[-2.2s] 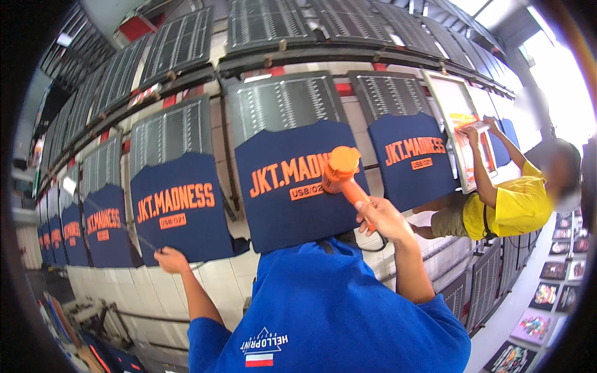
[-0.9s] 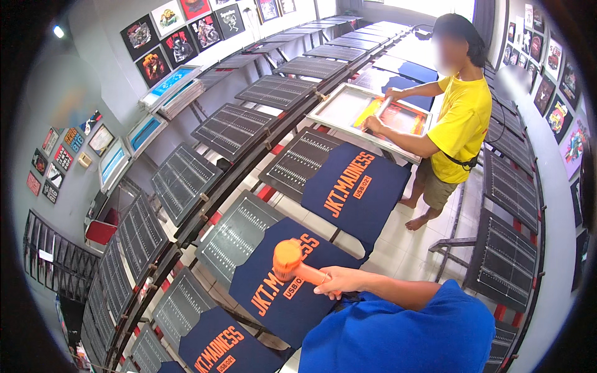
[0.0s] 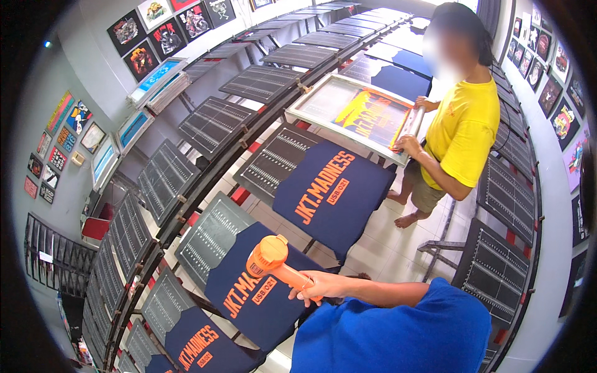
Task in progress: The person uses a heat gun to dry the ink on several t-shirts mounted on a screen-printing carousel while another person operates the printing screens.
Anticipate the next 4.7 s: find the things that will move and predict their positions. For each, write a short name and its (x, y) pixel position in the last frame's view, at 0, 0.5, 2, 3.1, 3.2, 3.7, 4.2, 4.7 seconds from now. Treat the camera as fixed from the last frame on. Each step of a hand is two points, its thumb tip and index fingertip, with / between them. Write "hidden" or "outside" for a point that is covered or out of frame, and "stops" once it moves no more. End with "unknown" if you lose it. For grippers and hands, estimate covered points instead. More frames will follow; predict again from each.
orange heat gun: (275, 261) (347, 224) (290, 191) (298, 191) (293, 188) (304, 190) (295, 180) (305, 181)
power cord with white plug: hidden (127, 354) (165, 323) (161, 320) (161, 318) (160, 325) (161, 322) (157, 311)
left hand: (221, 372)/outside (244, 350)/(256, 351) (253, 310)/(247, 310) (260, 277)/(242, 278) (274, 269)/(255, 267) (251, 300)/(236, 303) (261, 316)/(263, 306) (277, 307)/(284, 308)
right hand: (299, 297)/(290, 285) (368, 259)/(357, 252) (307, 203)/(315, 207) (316, 203)/(324, 207) (311, 200)/(319, 205) (323, 201)/(330, 206) (314, 190)/(324, 196) (328, 188)/(334, 192)

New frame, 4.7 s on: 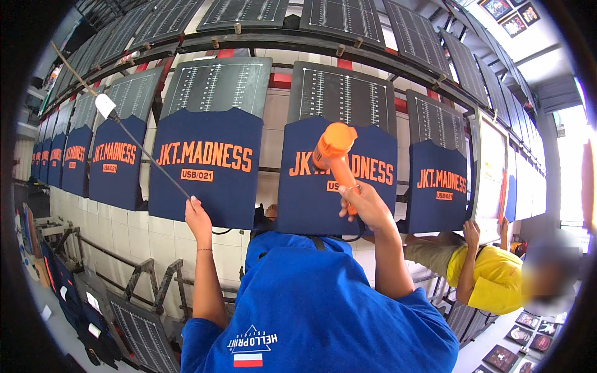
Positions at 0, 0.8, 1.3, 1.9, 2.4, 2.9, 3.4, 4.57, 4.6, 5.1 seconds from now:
orange heat gun: (336, 154) (350, 160) (361, 164) (366, 159) (378, 165) (382, 166) (392, 152) (401, 157) (402, 159) (408, 176)
right hand: (341, 187)/(341, 194) (362, 190)/(364, 196) (372, 194)/(374, 200) (375, 190)/(375, 197) (387, 194)/(384, 200) (388, 196)/(387, 204) (392, 181)/(390, 189) (401, 184)/(397, 191) (401, 186)/(396, 192) (407, 203)/(403, 208)

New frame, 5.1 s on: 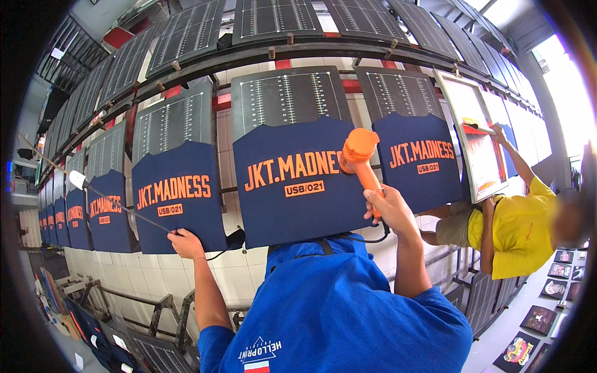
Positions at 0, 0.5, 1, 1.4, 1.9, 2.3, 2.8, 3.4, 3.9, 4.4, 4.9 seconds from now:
orange heat gun: (360, 159) (361, 151) (367, 142) (370, 141) (377, 156) (351, 164) (322, 162) (318, 147) (310, 153) (268, 177) (265, 182)
right hand: (366, 190)/(366, 197) (363, 182)/(363, 188) (371, 171)/(370, 179) (373, 170)/(370, 178) (382, 186)/(379, 194) (358, 197)/(356, 203) (325, 197)/(325, 201) (318, 182)/(319, 188) (306, 191)/(311, 197) (276, 215)/(284, 218) (274, 224)/(286, 220)

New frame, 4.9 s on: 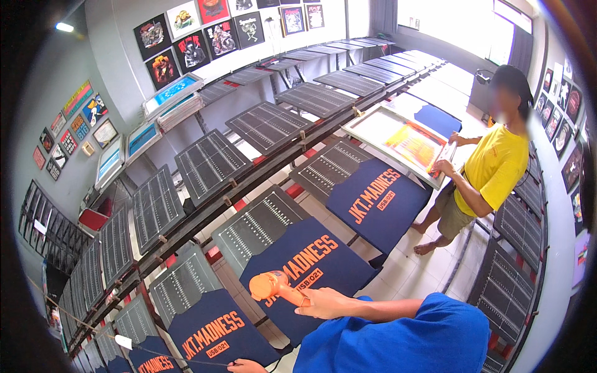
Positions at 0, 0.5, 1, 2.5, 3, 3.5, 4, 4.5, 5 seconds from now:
orange heat gun: (274, 288) (278, 273) (279, 278) (292, 265) (298, 269) (296, 270) (297, 274) (295, 276) (279, 276)
power cord with white plug: (123, 342) (124, 341) (124, 338) (124, 337) (125, 340) (125, 340) (126, 344) (128, 333) (127, 331)
right hand: (296, 310)/(305, 305) (300, 300)/(308, 296) (300, 304)/(305, 300) (309, 298)/(316, 295) (317, 303)/(321, 295) (315, 299)/(318, 293) (316, 302)/(321, 299) (323, 299)/(322, 294) (316, 296)/(319, 297)

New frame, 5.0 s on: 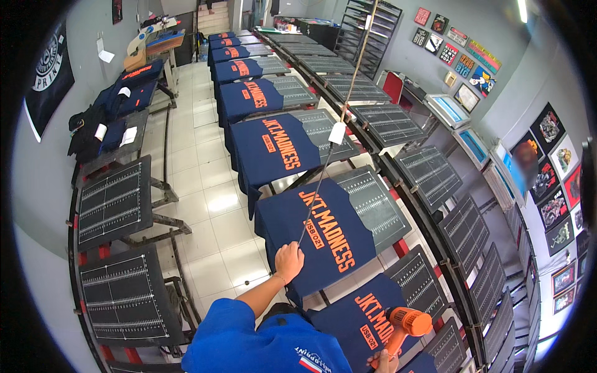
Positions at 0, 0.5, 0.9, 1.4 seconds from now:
orange heat gun: (405, 326) (407, 331) (407, 340) (405, 354)
left hand: (300, 250)/(296, 248) (299, 250)/(296, 247) (301, 250)/(299, 247) (293, 241)/(289, 236)
right hand: (379, 355)/(375, 357) (376, 357)/(379, 349) (380, 359)/(396, 351) (380, 367)/(376, 366)

